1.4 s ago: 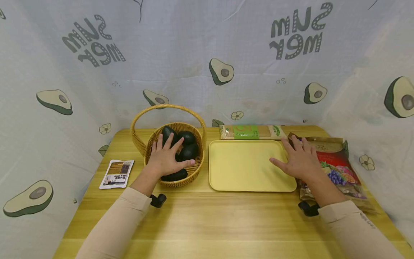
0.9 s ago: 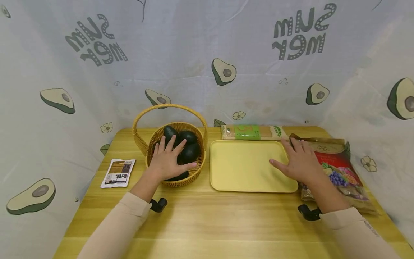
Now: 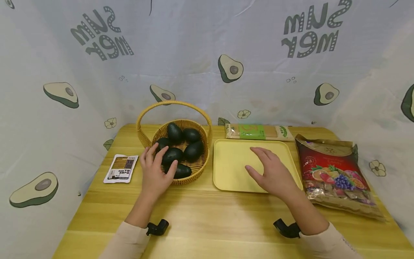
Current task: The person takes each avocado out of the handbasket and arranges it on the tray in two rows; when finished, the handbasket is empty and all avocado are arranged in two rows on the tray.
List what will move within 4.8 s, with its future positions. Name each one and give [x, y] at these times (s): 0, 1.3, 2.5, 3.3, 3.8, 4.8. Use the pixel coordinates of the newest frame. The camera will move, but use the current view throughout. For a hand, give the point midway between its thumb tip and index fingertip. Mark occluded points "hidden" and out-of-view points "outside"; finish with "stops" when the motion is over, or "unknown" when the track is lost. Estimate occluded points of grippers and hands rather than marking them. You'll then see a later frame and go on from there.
dark green avocado: [180, 171] [175, 169] [193, 161] [233, 146] [224, 142] [221, 142]
left hand: [179, 155] [162, 155] stops
right hand: [257, 159] [179, 170] [197, 161] [240, 143] [232, 137] [230, 139]

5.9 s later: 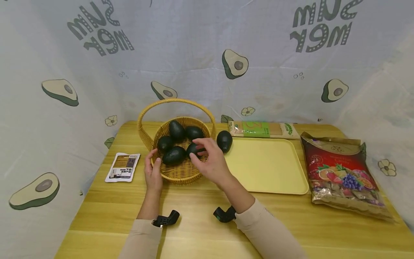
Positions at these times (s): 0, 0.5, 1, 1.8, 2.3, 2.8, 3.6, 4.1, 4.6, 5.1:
dark green avocado: [174, 156] [173, 156] [173, 158] [173, 157] [184, 151] [206, 155] [250, 143] [257, 145] stops
right hand: [198, 149] [179, 146] [175, 155] [176, 157] [187, 152] [212, 155] [256, 142] [264, 144] stops

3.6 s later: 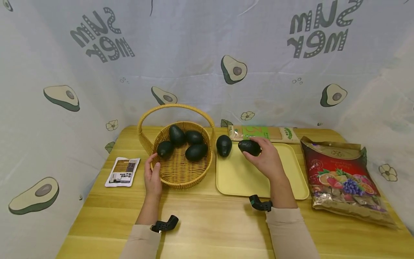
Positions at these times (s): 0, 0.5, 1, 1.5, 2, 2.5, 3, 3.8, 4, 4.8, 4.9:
dark green avocado: [250, 147] [256, 149] [255, 151] [256, 149] stops
right hand: [255, 146] [264, 148] [266, 151] [266, 149] [266, 147] [267, 148] [269, 145] [246, 144] [229, 151] [190, 154] [189, 151]

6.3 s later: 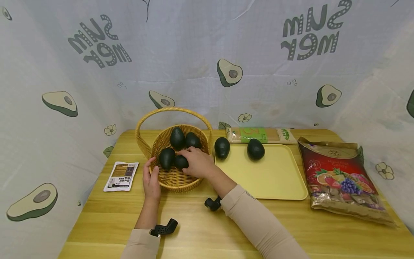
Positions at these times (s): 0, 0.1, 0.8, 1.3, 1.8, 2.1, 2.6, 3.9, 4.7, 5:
dark green avocado: [183, 162] [183, 162] [185, 158] [205, 160] [245, 145] [265, 143] [286, 149] stops
right hand: [186, 163] [186, 162] [189, 159] [210, 160] [251, 145] [273, 141] [295, 145] [299, 152] [300, 152] [301, 147]

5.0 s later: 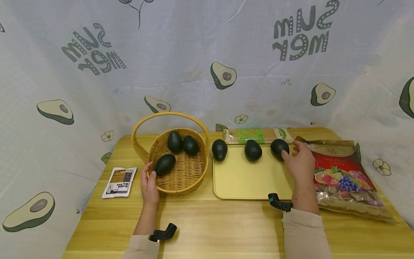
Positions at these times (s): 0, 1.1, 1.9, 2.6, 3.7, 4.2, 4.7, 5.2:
dark green avocado: [165, 165] [165, 165] [164, 164] [163, 166] [175, 153] [191, 158] [210, 163] [222, 173]
right hand: [297, 146] [210, 165] [172, 156] [167, 163] [179, 151] [197, 157] [215, 160] [228, 167]

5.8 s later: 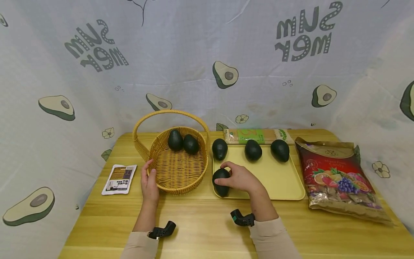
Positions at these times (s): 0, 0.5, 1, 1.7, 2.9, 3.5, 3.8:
right hand: [225, 176] [228, 175] [229, 176] [230, 176] [206, 165] [183, 141] [186, 139]

